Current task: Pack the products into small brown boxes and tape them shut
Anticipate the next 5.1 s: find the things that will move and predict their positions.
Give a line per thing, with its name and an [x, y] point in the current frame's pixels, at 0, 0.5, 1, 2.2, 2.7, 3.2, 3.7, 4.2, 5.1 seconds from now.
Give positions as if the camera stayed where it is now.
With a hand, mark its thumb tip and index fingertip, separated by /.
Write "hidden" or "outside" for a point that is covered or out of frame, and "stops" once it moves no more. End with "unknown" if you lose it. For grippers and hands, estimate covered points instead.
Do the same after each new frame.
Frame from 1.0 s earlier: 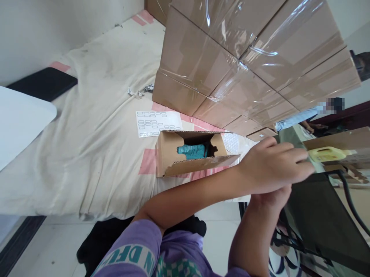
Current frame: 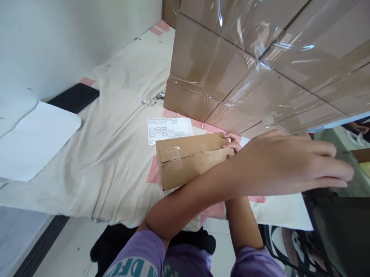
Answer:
left hand: [341, 177]/[335, 180] [283, 146]/[272, 153] [265, 131]/[262, 140] [222, 127]/[228, 117] [224, 130]/[234, 115] [225, 128]/[243, 119] [232, 127]/[248, 113] [237, 138]/[260, 131] [237, 140]/[254, 121]

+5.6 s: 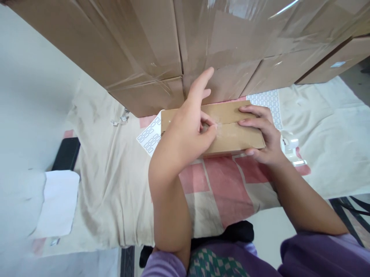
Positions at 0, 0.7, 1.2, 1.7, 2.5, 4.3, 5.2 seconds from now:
small brown box with teal bottle inside: [218, 129] [218, 130] [218, 129] [216, 129] [213, 132] [188, 148] [188, 148]
partly used sheet of blue-edged labels: [150, 135] [150, 135] [150, 135] [150, 135] [150, 135] [156, 125] [132, 130]
left hand: [215, 125]/[218, 71] [217, 126]/[222, 63] [217, 129]/[229, 69] [210, 122]/[229, 77] [216, 119]/[213, 92] [129, 130]/[129, 131] [96, 137]/[113, 136]
right hand: [241, 155]/[240, 124] [241, 155]/[239, 124] [243, 155]/[239, 124] [249, 156]/[239, 125] [254, 154]/[242, 127] [173, 244]/[153, 247] [132, 157]/[139, 135]

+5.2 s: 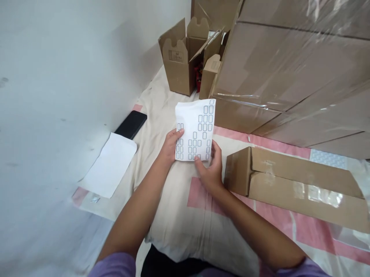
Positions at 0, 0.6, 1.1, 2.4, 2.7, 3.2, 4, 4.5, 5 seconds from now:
partly used sheet of blue-edged labels: [195, 131] [197, 130] [216, 125] [209, 139] [212, 140] [206, 138] [201, 137] [200, 137] [196, 140]
left hand: [186, 129]/[188, 132] [186, 131]/[176, 129] [206, 153]/[206, 142] [206, 150]/[207, 146] [207, 150]/[207, 138] [202, 144]/[201, 135] [206, 153]/[199, 129] [201, 143]/[196, 129] [178, 127]/[183, 128]
right hand: [196, 157]/[209, 141] [197, 156]/[197, 156] [202, 152]/[198, 152] [207, 151]/[200, 150] [207, 151]/[200, 148] [205, 152]/[200, 152] [204, 152]/[200, 152] [204, 153]/[201, 156] [201, 156]/[199, 159]

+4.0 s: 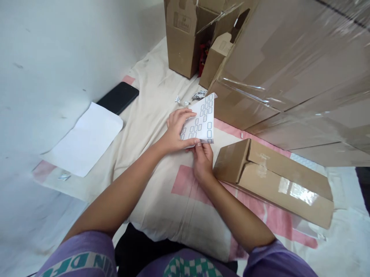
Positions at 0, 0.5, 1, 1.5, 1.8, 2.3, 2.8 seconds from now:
partly used sheet of blue-edged labels: [199, 122] [197, 123] [193, 125] [194, 131] [194, 131] [196, 132] [201, 127]
left hand: [200, 141]/[196, 116] [197, 130]/[194, 115] [175, 108]/[180, 112] [185, 116]/[189, 121] [183, 115]/[189, 120] [183, 115]/[190, 117] [180, 112]/[188, 116]
right hand: [198, 141]/[193, 141] [198, 141]/[193, 144] [195, 144]/[192, 148] [198, 143]/[195, 140] [198, 142]/[195, 139] [198, 143]/[197, 137] [202, 137]/[200, 133]

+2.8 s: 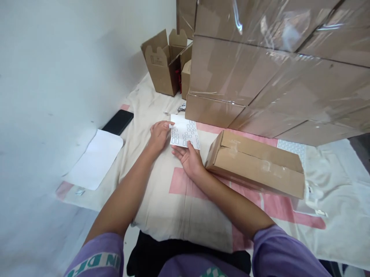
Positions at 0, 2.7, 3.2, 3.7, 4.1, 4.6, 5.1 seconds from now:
small brown box with teal bottle inside: [256, 163] [305, 183] [309, 182] [243, 164] [249, 165] [243, 165] [242, 165]
partly used sheet of blue-edged labels: [184, 132] [193, 135] stops
right hand: [187, 139]/[187, 137] [292, 193]/[295, 189] [290, 194]/[295, 192] [283, 196]/[303, 189] [284, 197]/[293, 190] [281, 196]/[279, 194] [271, 198]/[274, 196]

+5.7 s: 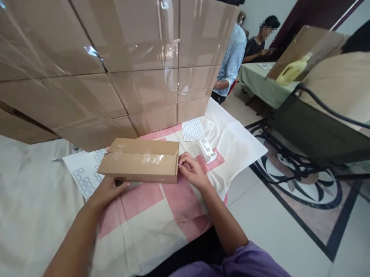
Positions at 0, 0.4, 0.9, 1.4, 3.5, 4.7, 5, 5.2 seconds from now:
small brown box with teal bottle inside: [142, 161] [143, 161] [169, 155] hidden [220, 98] stops
open brown box with tabbed flaps: hidden hidden hidden hidden hidden [147, 186] [141, 184] [146, 196]
yellow snack box: hidden hidden hidden hidden hidden [60, 129] [137, 151] [153, 175]
left hand: [131, 181]/[127, 173] [131, 179]/[129, 175] [127, 180]/[123, 160] [130, 179]/[126, 159] unknown
right hand: [178, 164]/[179, 166] [181, 170]/[180, 148] [202, 175]/[208, 139] unknown

